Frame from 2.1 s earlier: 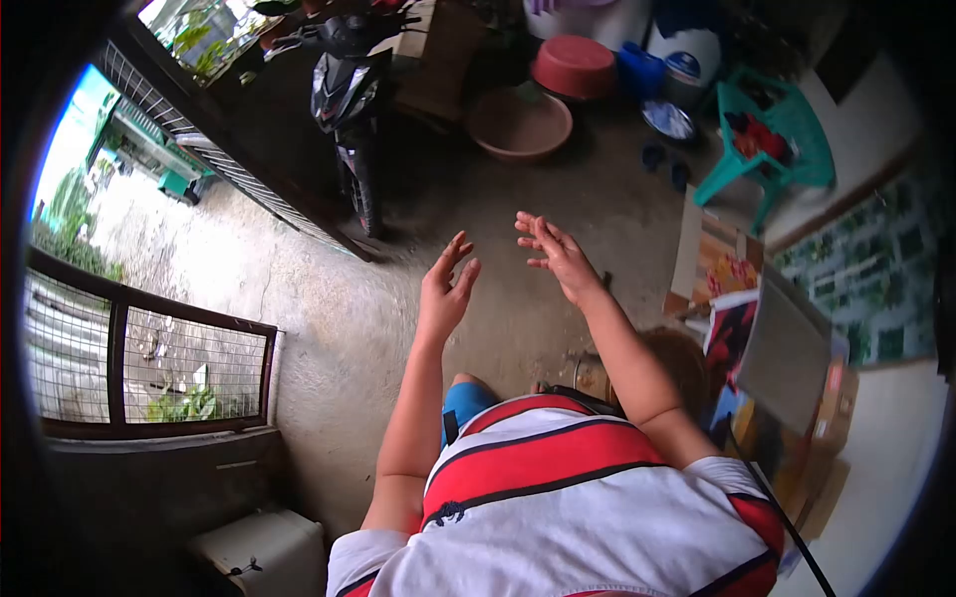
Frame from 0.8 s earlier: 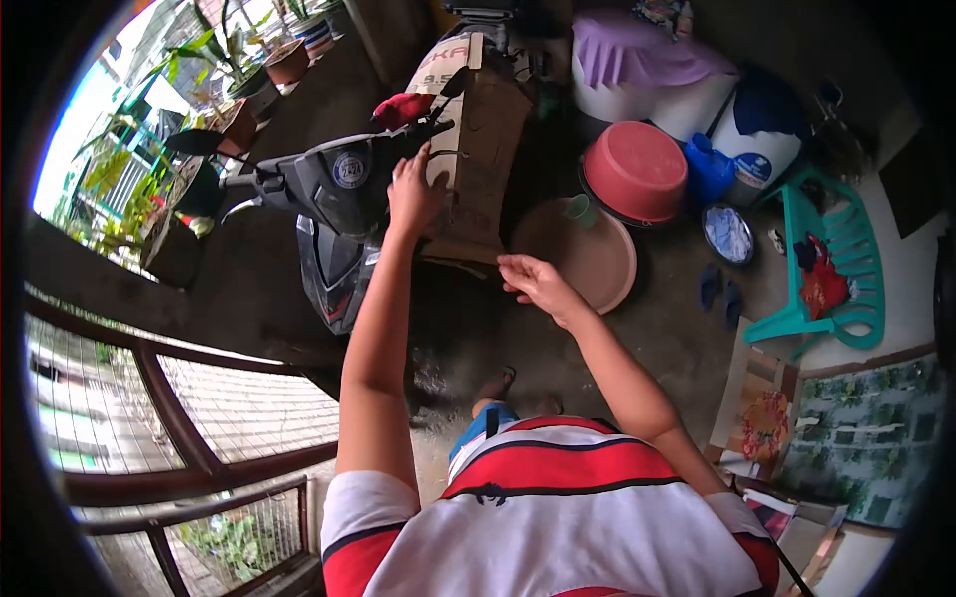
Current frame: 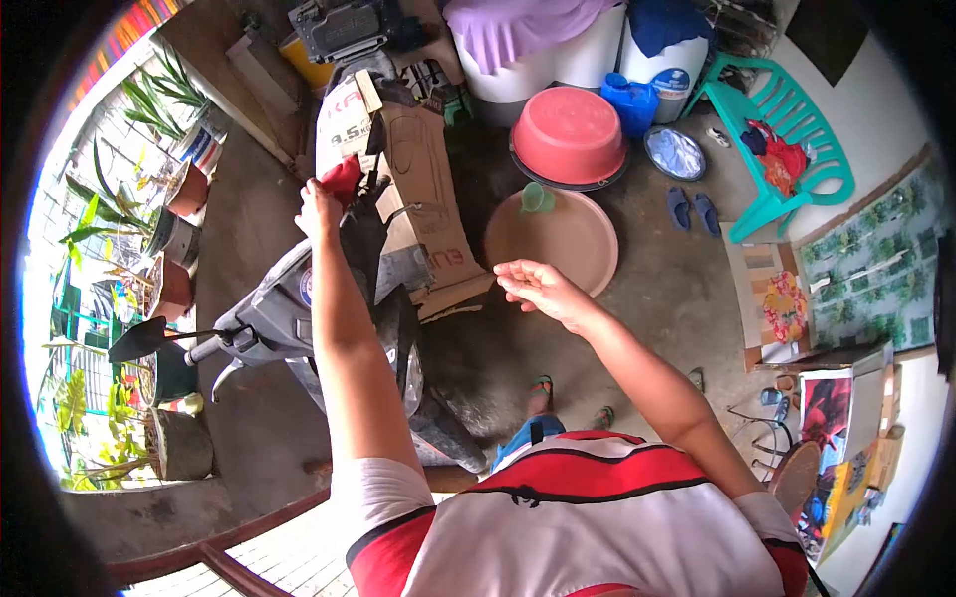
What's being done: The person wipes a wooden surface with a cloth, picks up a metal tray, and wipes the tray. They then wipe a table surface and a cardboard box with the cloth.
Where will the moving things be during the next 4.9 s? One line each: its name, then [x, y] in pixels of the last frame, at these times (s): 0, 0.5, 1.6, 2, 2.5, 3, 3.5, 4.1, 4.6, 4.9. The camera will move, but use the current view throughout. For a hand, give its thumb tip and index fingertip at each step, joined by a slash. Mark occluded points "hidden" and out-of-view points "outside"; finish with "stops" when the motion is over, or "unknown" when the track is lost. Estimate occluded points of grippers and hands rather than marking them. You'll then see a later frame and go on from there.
red and black cloth: [341, 179] [535, 205] [777, 589] [787, 594] [814, 584] [823, 590] [828, 587] [815, 582] [814, 572] [813, 561]
left hand: [326, 194]/[319, 189] [497, 206]/[504, 207] [781, 559]/[771, 571] [786, 590]/[779, 592] [823, 566]/[822, 560] [823, 572]/[820, 569] [827, 570]/[827, 565] [828, 558]/[840, 546] stops
right hand: [502, 279]/[495, 274] [566, 252]/[564, 249] [768, 576]/[775, 575] [782, 594]/[779, 588] [808, 584]/[805, 580] [820, 585]/[818, 580] [824, 582]/[821, 579] [813, 579]/[809, 581] [809, 572]/[808, 574] [801, 561]/[806, 556]

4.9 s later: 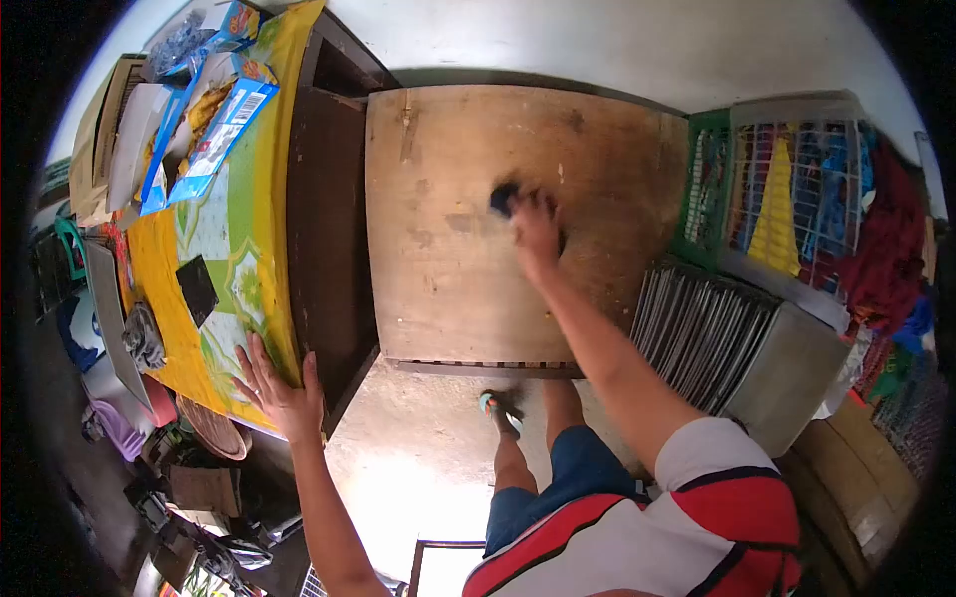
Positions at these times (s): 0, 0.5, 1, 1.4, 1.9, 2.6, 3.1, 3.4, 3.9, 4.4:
red and black cloth: [515, 206] [608, 204] [636, 205] [554, 326] [513, 333] [488, 346] [534, 345] [610, 338] [595, 285] [590, 325]
right hand: [519, 226]/[513, 201] [595, 215]/[604, 200] [630, 233]/[631, 204] [545, 341]/[544, 325] [532, 339]/[540, 322] [493, 364]/[483, 352] [526, 361]/[527, 349] [591, 348]/[598, 338] [587, 291]/[611, 280] [599, 333]/[610, 313]

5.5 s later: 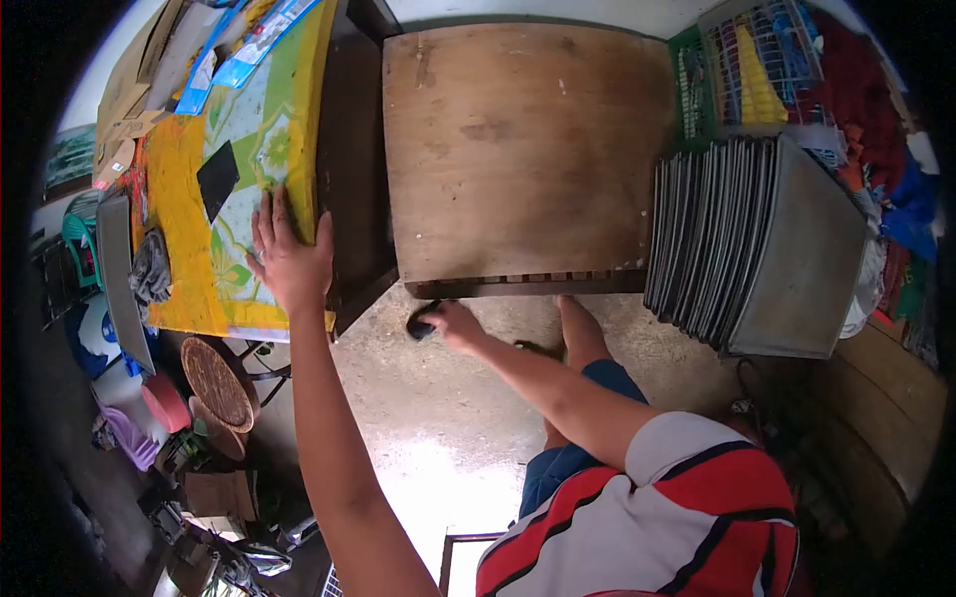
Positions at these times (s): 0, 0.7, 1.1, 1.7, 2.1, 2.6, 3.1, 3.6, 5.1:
red and black cloth: [423, 319] [440, 216] [565, 70] [417, 202] [419, 48] [433, 132] [408, 275] [415, 92] [450, 303]
right hand: [434, 309]/[440, 296] [437, 244]/[423, 224] [561, 88]/[570, 74] [419, 218]/[397, 211] [405, 64]/[396, 52] [437, 148]/[427, 139] [432, 289]/[409, 266] [400, 117]/[387, 107] [459, 293]/[451, 286]

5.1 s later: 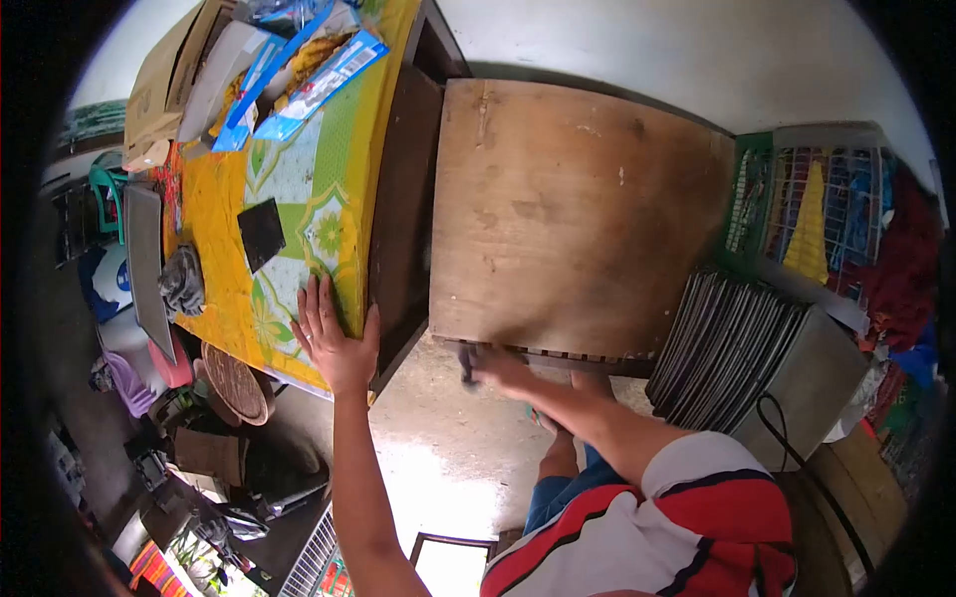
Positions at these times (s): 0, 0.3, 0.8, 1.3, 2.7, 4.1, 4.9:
red and black cloth: [472, 364] [498, 193] [598, 106] [715, 169] [676, 256] [681, 254] [451, 404]
right hand: [482, 357]/[476, 348] [489, 220]/[484, 196] [580, 107]/[582, 87] [706, 168]/[725, 166] [664, 261]/[680, 254] [669, 269]/[680, 255] [466, 400]/[464, 380]

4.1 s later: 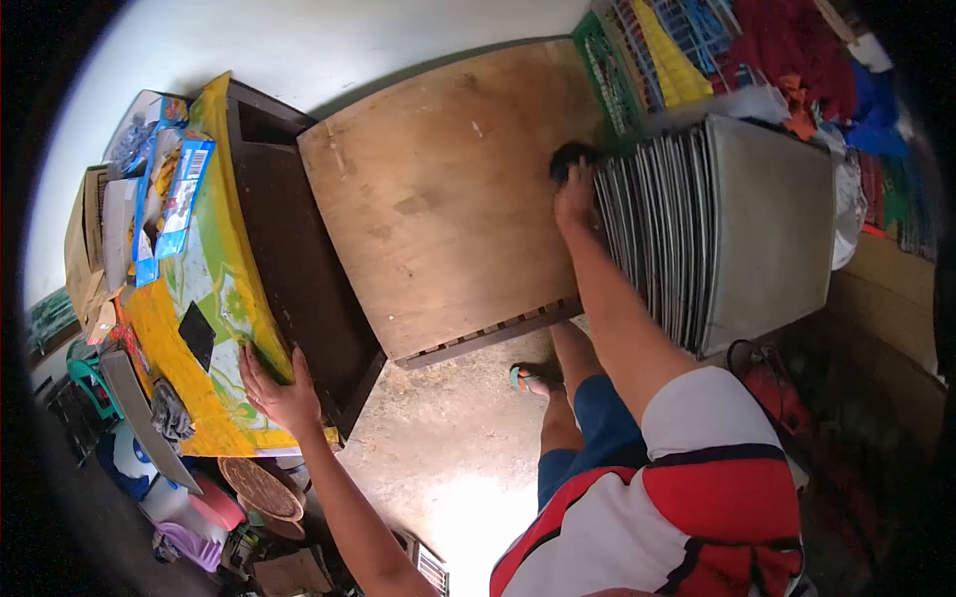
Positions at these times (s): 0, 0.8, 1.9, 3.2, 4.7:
red and black cloth: [572, 164] [438, 415] [452, 220] [489, 29] outside
right hand: [569, 184]/[572, 166] [449, 405]/[439, 387] [436, 234]/[448, 217] [489, 31]/[523, 12] outside

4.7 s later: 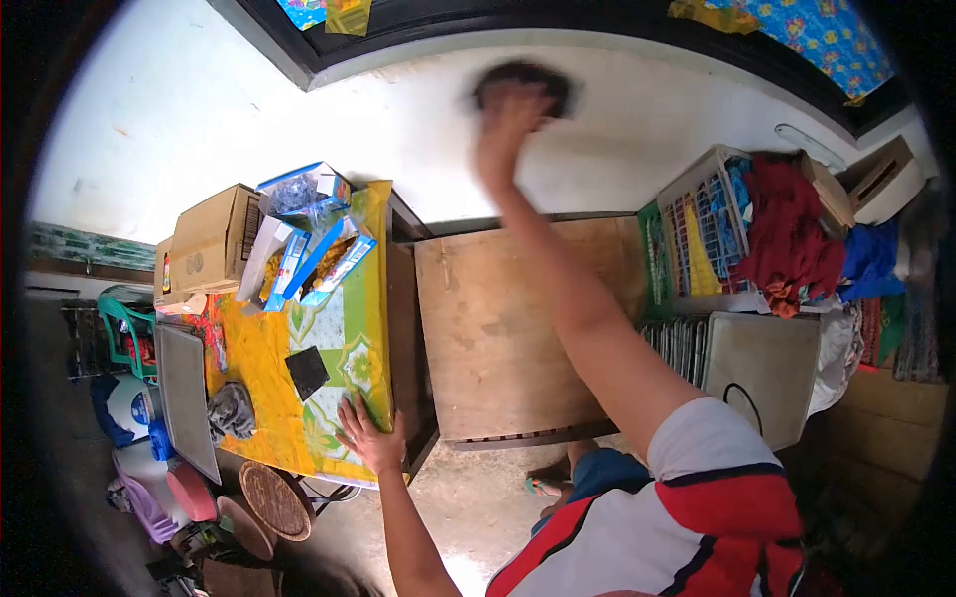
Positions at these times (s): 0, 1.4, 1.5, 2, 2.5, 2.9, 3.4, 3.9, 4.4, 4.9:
red and black cloth: [523, 91] [686, 120] [659, 155] [398, 169] [367, 317] [347, 393] [345, 379] [316, 342] [277, 353] [285, 408]
flat dark square scraper: [306, 372] [306, 372] [306, 372] [306, 372] [306, 372] [306, 372] [312, 367] [300, 381] [240, 393] [254, 358]
left hand: [398, 416]/[355, 395] [397, 416]/[354, 395] [398, 416]/[354, 395] [395, 415]/[352, 395] [394, 418]/[337, 403] [334, 424]/[296, 409] [315, 400]/[293, 354] [308, 408]/[295, 373] [239, 414]/[226, 396] [250, 380]/[246, 361]
right hand: [497, 119]/[514, 100] [674, 111]/[708, 120] [665, 142]/[677, 140] [428, 154]/[412, 144] [363, 304]/[372, 289] [349, 409]/[340, 383] [337, 379]/[355, 348] [313, 345]/[316, 313] [275, 357]/[277, 323] [291, 403]/[287, 384]

